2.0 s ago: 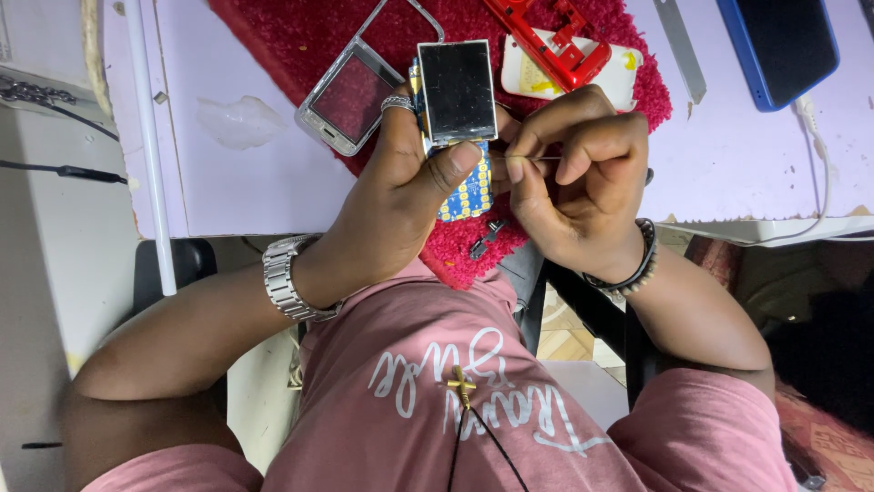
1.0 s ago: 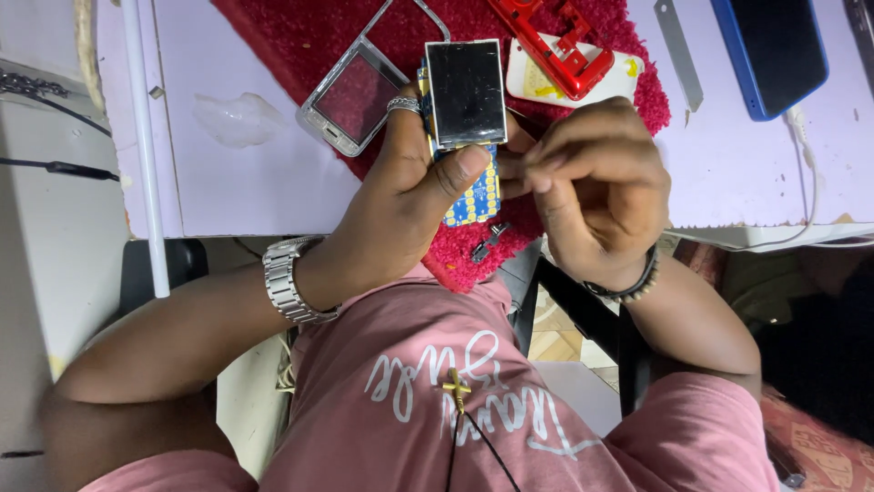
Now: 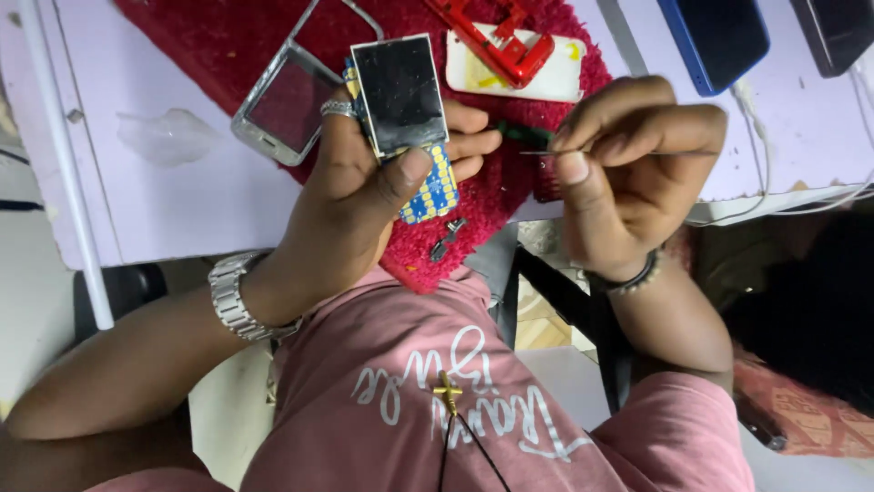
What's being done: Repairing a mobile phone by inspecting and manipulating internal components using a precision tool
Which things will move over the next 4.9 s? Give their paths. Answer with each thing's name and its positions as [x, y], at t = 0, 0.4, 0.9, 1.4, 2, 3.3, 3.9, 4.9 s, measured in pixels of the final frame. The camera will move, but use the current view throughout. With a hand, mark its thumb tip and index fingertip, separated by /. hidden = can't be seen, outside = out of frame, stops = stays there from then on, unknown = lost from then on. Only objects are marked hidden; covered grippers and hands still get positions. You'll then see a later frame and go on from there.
thin metal needle tool: [579, 153] [509, 166] [492, 168] [495, 171] stops
left hand: [424, 158]/[425, 105] [429, 160]/[439, 113] [431, 162]/[443, 117] [437, 173]/[446, 123] [426, 187]/[444, 134] [422, 187]/[435, 145] [428, 182]/[457, 128] [435, 173]/[458, 124]
right hand: [576, 148]/[627, 149] [500, 164]/[535, 167] [482, 170]/[511, 171] [482, 173]/[515, 173] [479, 179]/[507, 181] [478, 181]/[504, 180] [477, 183]/[497, 187] [490, 182]/[506, 185]

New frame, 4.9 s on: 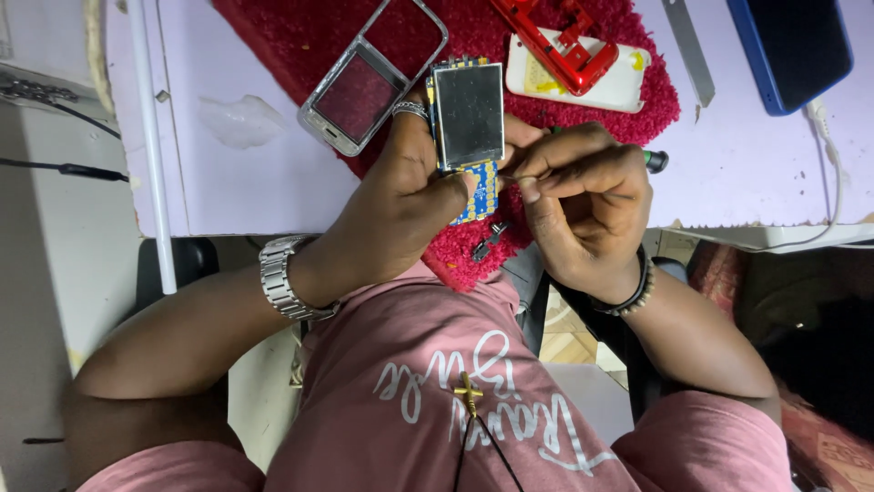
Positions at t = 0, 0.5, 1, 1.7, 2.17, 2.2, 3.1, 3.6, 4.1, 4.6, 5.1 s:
right hand: [537, 186]/[554, 190] [531, 185]/[552, 187] [530, 178]/[555, 183] [523, 186]/[544, 188] [523, 187]/[543, 189] [523, 187]/[543, 190] [530, 195]/[544, 196] [526, 190]/[548, 194] [523, 202]/[533, 202] [521, 203]/[529, 205] [516, 203]/[534, 207]

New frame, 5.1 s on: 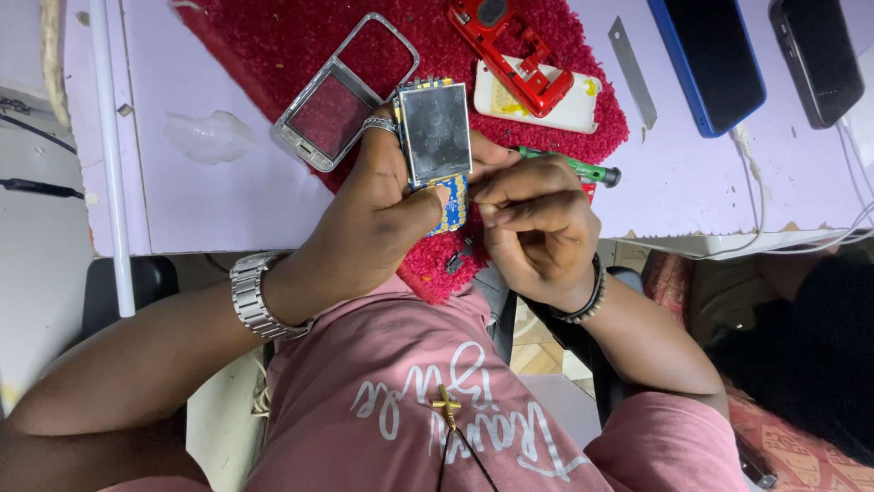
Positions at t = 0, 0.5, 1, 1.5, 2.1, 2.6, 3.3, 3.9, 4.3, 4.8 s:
right hand: [492, 217]/[510, 221] [495, 217]/[509, 217] [496, 214]/[508, 217] [497, 217]/[511, 218] [499, 209]/[510, 214] [502, 208]/[511, 212] [507, 210]/[519, 213] [497, 217]/[511, 218] [491, 217]/[509, 220] [497, 202]/[536, 213]

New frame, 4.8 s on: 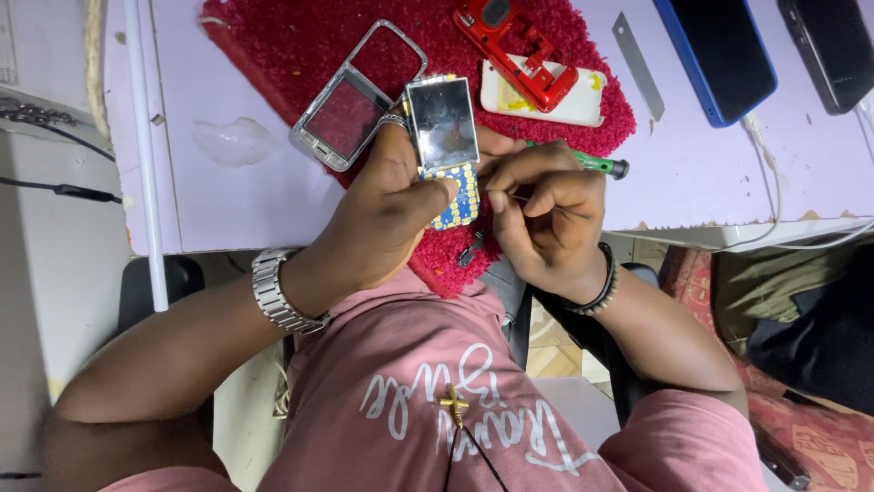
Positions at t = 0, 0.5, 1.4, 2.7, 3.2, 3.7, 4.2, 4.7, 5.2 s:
left hand: [464, 182]/[491, 140] [466, 181]/[490, 141] [465, 181]/[492, 143] [466, 175]/[470, 139] [465, 177]/[477, 136] [465, 180]/[491, 138] [466, 175]/[481, 143] [468, 178]/[485, 140] [457, 180]/[484, 132]
right hand: [503, 196]/[540, 204] [502, 198]/[539, 219] [499, 202]/[542, 224] [506, 201]/[546, 215] [503, 196]/[542, 213] [502, 210]/[527, 223] [493, 206]/[532, 223] [498, 204]/[536, 221] [509, 191]/[541, 221]

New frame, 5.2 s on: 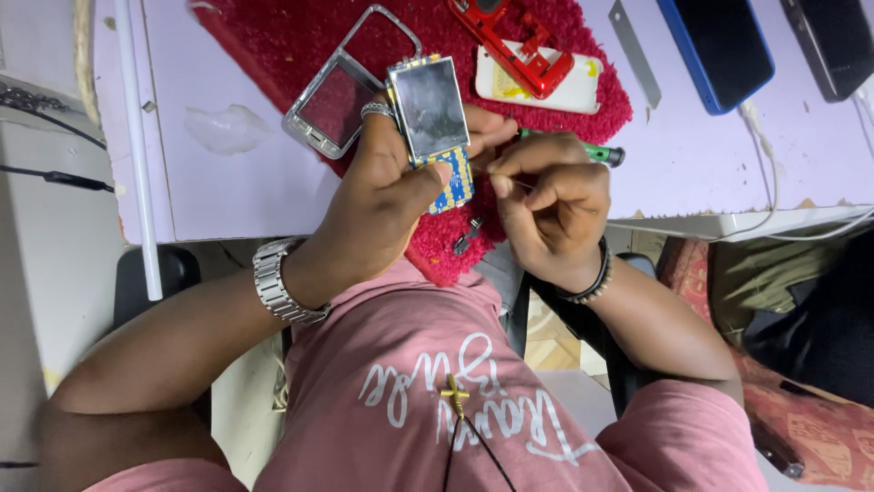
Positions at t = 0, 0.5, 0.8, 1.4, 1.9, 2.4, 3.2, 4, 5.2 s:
phone circuit board with screen: [436, 133] [434, 132] [434, 133] [432, 132] [432, 131] [420, 125] [404, 114] [444, 158] [473, 227]
thin metal needle tool: [523, 184] [507, 193] [503, 197] [509, 191] [518, 191] [523, 185] [517, 203] [535, 478] [526, 427]
left hand: [452, 168]/[478, 119] [442, 182]/[475, 117] [440, 182]/[478, 120] [437, 183]/[464, 118] [438, 181]/[464, 120] [435, 185]/[466, 110] [435, 146]/[382, 22] [460, 220]/[488, 93] [470, 251]/[521, 134]
right hand: [504, 178]/[536, 208] [487, 195]/[517, 208] [482, 200]/[511, 218] [491, 190]/[523, 206] [498, 190]/[532, 208] [492, 180]/[509, 182] [489, 188]/[501, 186] outside [567, 479]/[500, 448]

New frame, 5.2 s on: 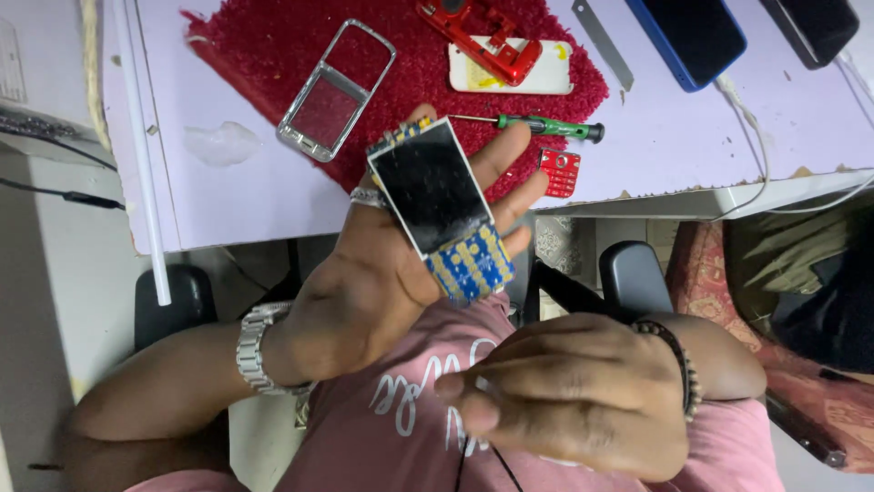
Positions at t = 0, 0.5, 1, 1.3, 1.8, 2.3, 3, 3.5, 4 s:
phone circuit board with screen: [441, 210] [415, 120] [411, 127] stops
thin metal needle tool: [503, 392] [522, 122] [497, 153] [494, 159] [493, 163] [491, 166] stops
left hand: [438, 230]/[479, 122] [442, 184]/[430, 75] [427, 166]/[441, 98] [423, 150]/[425, 107] [428, 154]/[448, 113] stops
right hand: [543, 436]/[480, 414] [511, 131]/[519, 105] [467, 165]/[490, 149] [465, 170]/[486, 155] [467, 172]/[484, 166] stops

